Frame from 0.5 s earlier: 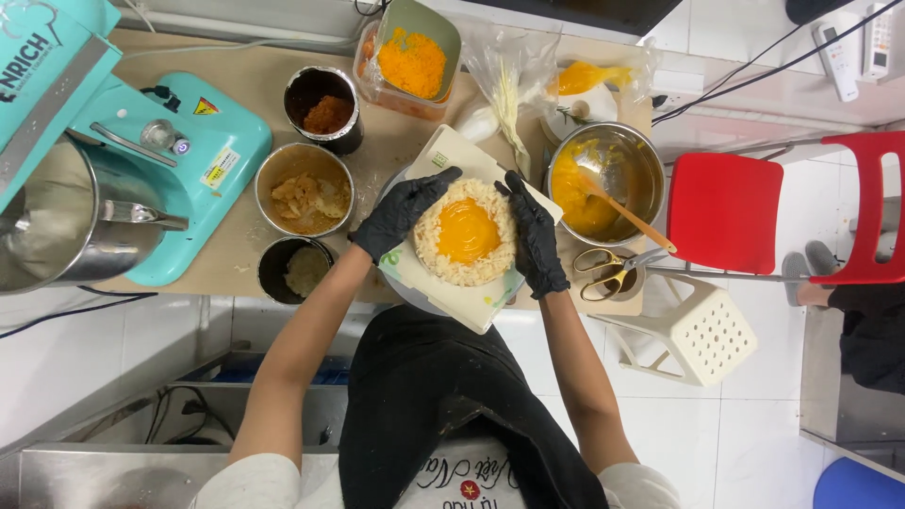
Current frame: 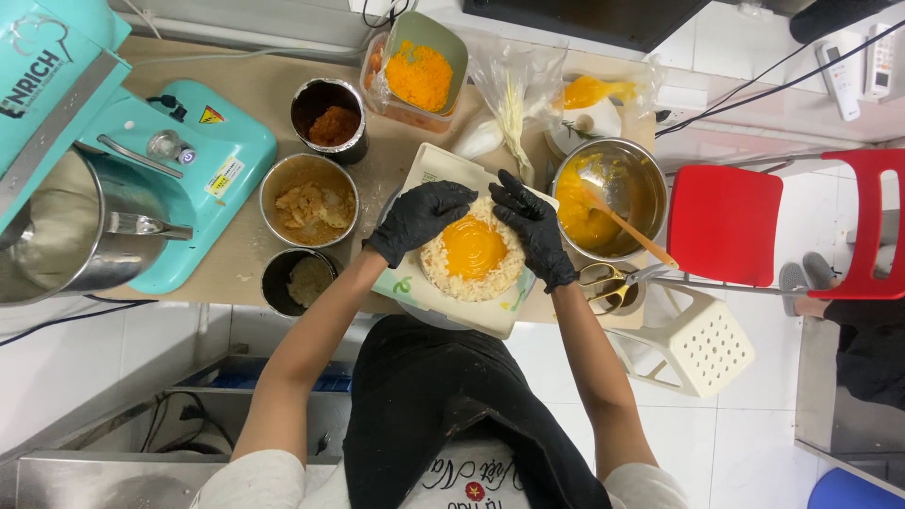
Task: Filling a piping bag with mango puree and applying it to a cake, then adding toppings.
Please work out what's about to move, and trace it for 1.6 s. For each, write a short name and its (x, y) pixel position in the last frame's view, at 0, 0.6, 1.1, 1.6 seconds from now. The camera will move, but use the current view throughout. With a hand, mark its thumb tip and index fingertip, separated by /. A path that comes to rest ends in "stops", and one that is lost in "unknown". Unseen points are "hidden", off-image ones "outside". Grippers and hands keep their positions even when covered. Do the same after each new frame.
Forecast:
left hand: (466, 211)/(471, 197) (447, 240)/(456, 216) (452, 248)/(460, 216) (409, 246)/(403, 217)
right hand: (499, 210)/(501, 177) (503, 215)/(501, 187) (565, 227)/(555, 209) (542, 253)/(546, 231)

